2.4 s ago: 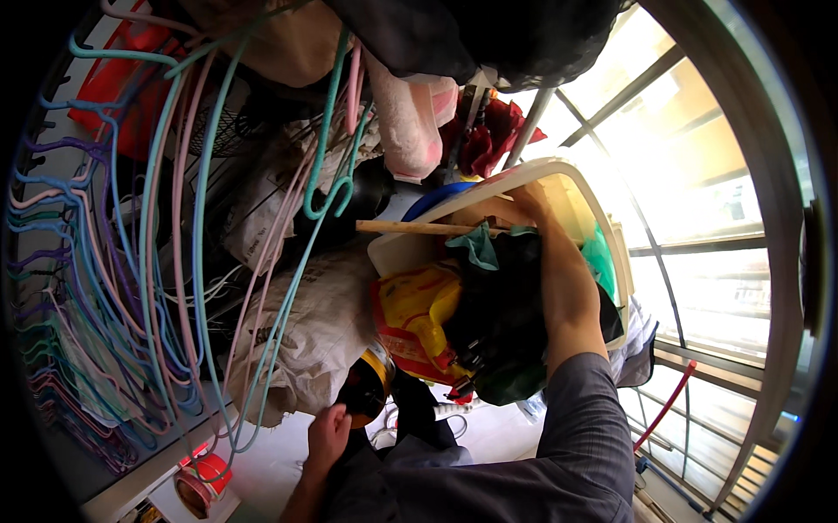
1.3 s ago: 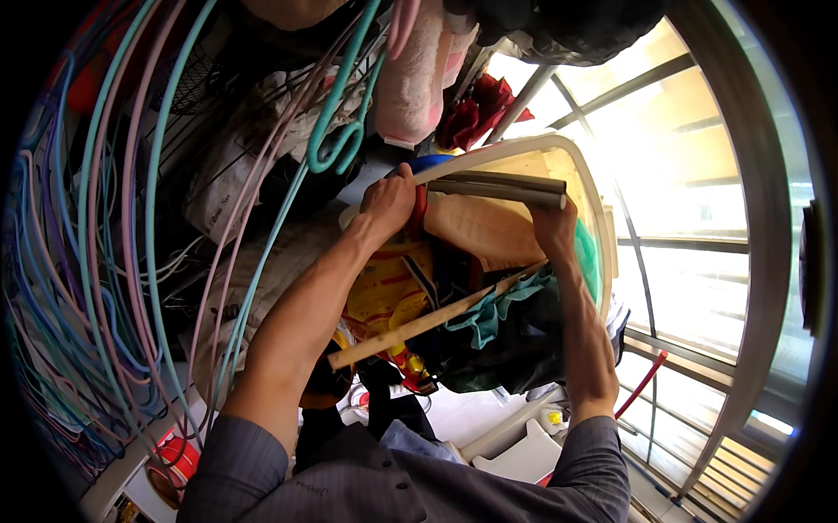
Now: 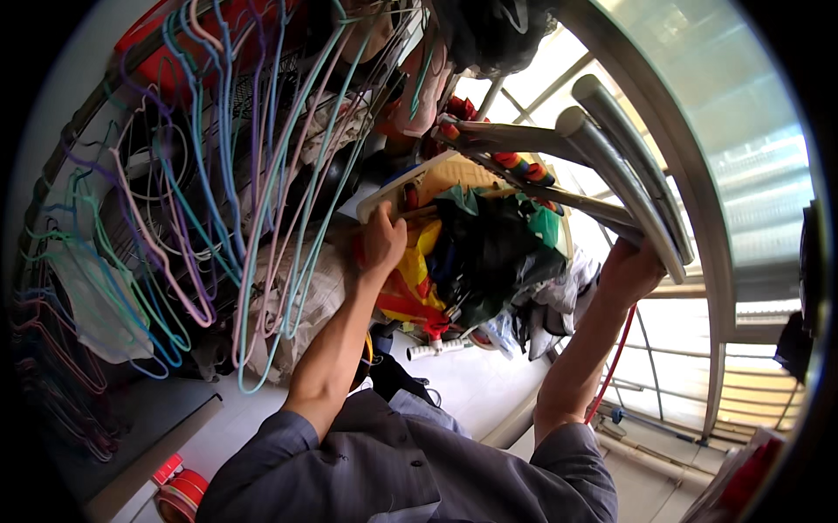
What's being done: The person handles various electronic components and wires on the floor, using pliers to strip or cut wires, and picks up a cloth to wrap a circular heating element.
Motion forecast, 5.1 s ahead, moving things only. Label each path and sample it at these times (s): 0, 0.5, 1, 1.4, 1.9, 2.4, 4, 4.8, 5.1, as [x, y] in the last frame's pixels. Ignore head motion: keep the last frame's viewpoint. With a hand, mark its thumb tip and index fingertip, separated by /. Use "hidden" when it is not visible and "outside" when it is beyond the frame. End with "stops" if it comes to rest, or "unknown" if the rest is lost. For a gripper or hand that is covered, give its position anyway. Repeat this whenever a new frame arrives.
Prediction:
rainbow-striped folding stool: [563, 170] [494, 341] [409, 402] [392, 431] [338, 463] [272, 456] [229, 423] stops
cream plastic tub: [452, 177] [476, 177] [476, 177] [476, 177] [476, 177] [476, 177] hidden hidden hidden
left hand: [401, 221]/[389, 204] [393, 397]/[409, 351] [394, 458]/[404, 448] [404, 471]/[410, 465] [342, 483]/[343, 477] [282, 452]/[280, 447] [276, 438]/[279, 431] [324, 500]/[323, 495] outside/[305, 522]
right hand: [642, 225]/[652, 208] [594, 405]/[586, 393] [446, 427]/[433, 433] [397, 480]/[418, 463] [343, 509]/[361, 508] [274, 501]/[273, 494] [233, 429]/[231, 423] [233, 458]/[233, 455] outside

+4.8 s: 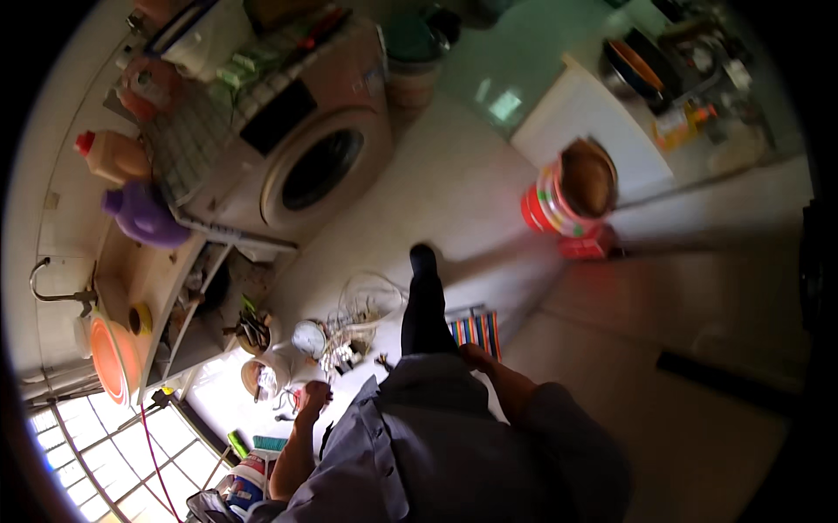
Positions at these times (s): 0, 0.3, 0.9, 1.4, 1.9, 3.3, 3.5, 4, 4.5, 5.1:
left hand: [327, 387]/[329, 391] [348, 336]/[346, 339] [438, 106]/[438, 111] [486, 26]/[483, 31] [433, 10]/[430, 11] outside outside outside outside outside
right hand: [458, 363]/[459, 361] [464, 227]/[462, 227] [477, 145]/[475, 151] [506, 77]/[506, 84] [516, 33]/[514, 38] [586, 3]/[585, 6] [591, 6]/[591, 7] [595, 16]/[594, 19] outside outside

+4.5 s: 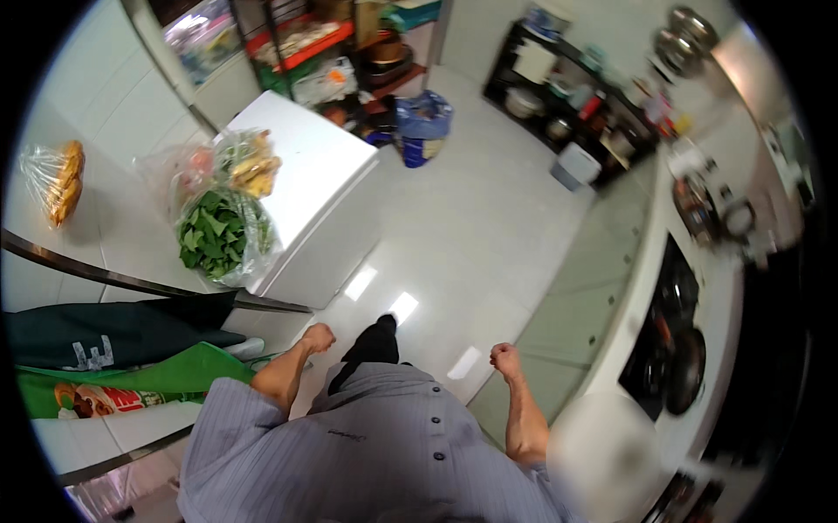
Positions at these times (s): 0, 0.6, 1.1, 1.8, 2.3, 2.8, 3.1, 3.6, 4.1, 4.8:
left hand: [333, 339]/[330, 346] [422, 216]/[419, 221] [414, 193]/[413, 199] [437, 118]/[436, 122] [449, 78]/[450, 82] [441, 71]/[442, 75] [427, 59]/[426, 64] [397, 38]/[398, 40] [394, 35]/[395, 41] [352, 39]/[355, 45]
right hand: [494, 351]/[491, 353] [509, 320]/[506, 323] [539, 220]/[538, 223] [535, 147]/[534, 152] [510, 82]/[511, 88] [455, 36]/[456, 41] [444, 31]/[444, 34] [419, 23]/[420, 26] [360, 14]/[360, 17] [293, 13]/[290, 18]

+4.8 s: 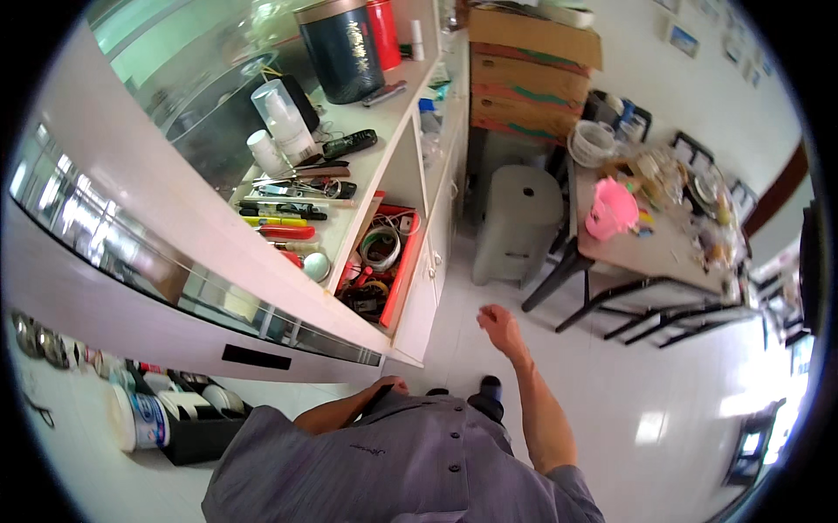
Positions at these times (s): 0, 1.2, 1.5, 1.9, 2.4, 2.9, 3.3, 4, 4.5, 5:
gray folding utility knife: [384, 94] [379, 110] [434, 142] [443, 365] [444, 373] [398, 418] [344, 459] [272, 440] [222, 399] [217, 387]
left hand: [406, 394]/[401, 392] [437, 431]/[433, 434] [440, 436]/[436, 438] [441, 386]/[441, 384] [447, 385]/[444, 382] [387, 448]/[393, 447] [325, 488]/[328, 487] [239, 456]/[243, 457] [69, 417]/[70, 427] [49, 416]/[51, 418]
right hand: [481, 314]/[482, 309] [414, 105]/[401, 92] [453, 163]/[446, 155] [454, 375]/[452, 375] [457, 393]/[444, 377] [396, 453]/[380, 437] [337, 488]/[329, 479] [259, 438]/[259, 437] [206, 410]/[210, 409] [198, 396]/[203, 396]

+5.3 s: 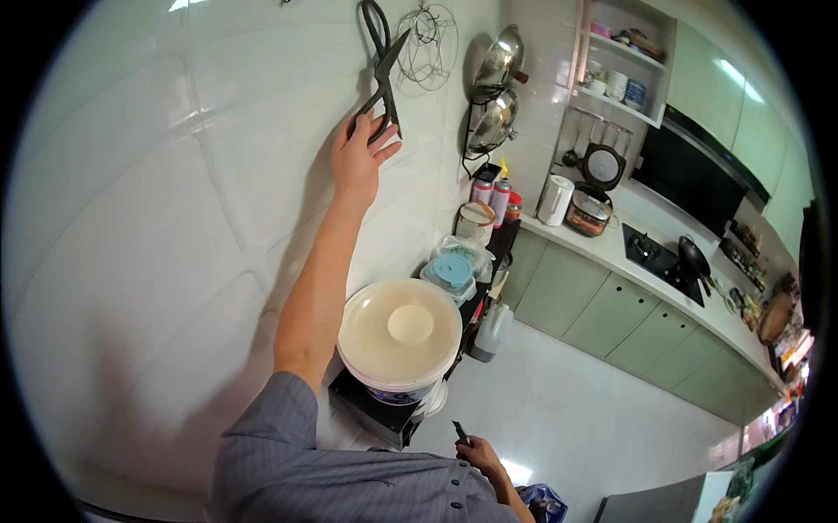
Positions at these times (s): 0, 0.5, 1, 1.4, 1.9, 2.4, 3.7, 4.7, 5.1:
gray folding utility knife: [462, 435] [493, 426] [531, 400] [622, 377] [632, 396] [676, 417] [744, 421] [746, 454] [745, 463]
large black scissors: [384, 75] [422, 51] [562, 240] [598, 350] [631, 388] [660, 411] [728, 431] [733, 462] [734, 470]
left hand: [361, 115]/[372, 115] [372, 92]/[377, 88] [534, 263]/[535, 262] [575, 344]/[571, 349] [636, 366]/[638, 365] [682, 382]/[683, 384] [752, 396]/[753, 398] [770, 406]/[770, 407] [770, 405]/[768, 406]
right hand: [458, 447]/[458, 449] [489, 434]/[491, 439] [527, 407]/[528, 413] [614, 375]/[611, 378] [631, 395]/[632, 396] [674, 421]/[675, 425] [743, 418]/[742, 418] [724, 463]/[720, 467] [745, 460]/[743, 465]

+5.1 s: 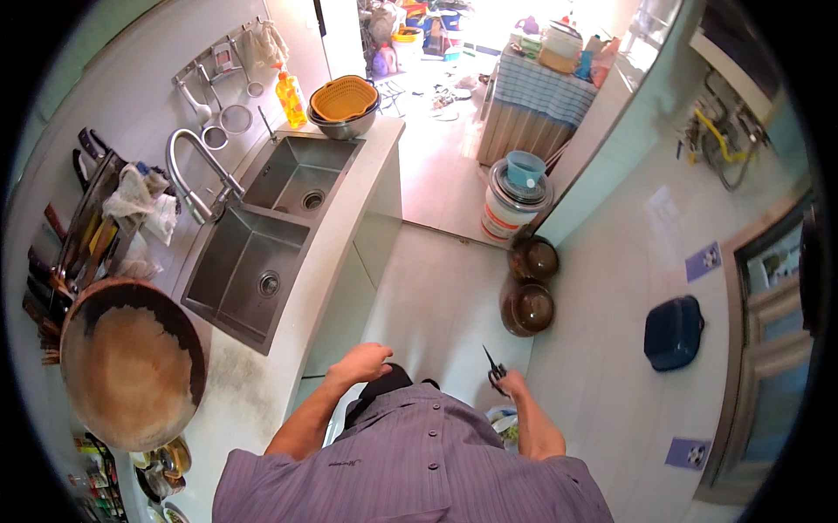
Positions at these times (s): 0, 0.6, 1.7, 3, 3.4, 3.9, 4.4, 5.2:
gray folding utility knife: [501, 374] [504, 251] [471, 136] [456, 84] [459, 74] [461, 77] [457, 79] [447, 54]
large black scissors: [495, 369] [497, 246] [465, 135] [452, 84] [455, 74] [457, 77] [453, 78] [443, 53]
left hand: [389, 369]/[389, 355] [425, 204]/[423, 201] [413, 144]/[410, 150] [383, 87]/[383, 90] [390, 66]/[390, 69] [393, 74]/[393, 76] [404, 63]/[404, 65] [415, 52]/[415, 56]
right hand: [495, 384]/[503, 385] [499, 259]/[505, 262] [472, 139]/[478, 142] [457, 85]/[460, 88] [459, 73]/[464, 77] [459, 76]/[465, 81] [457, 77]/[461, 82] [446, 54]/[450, 57]

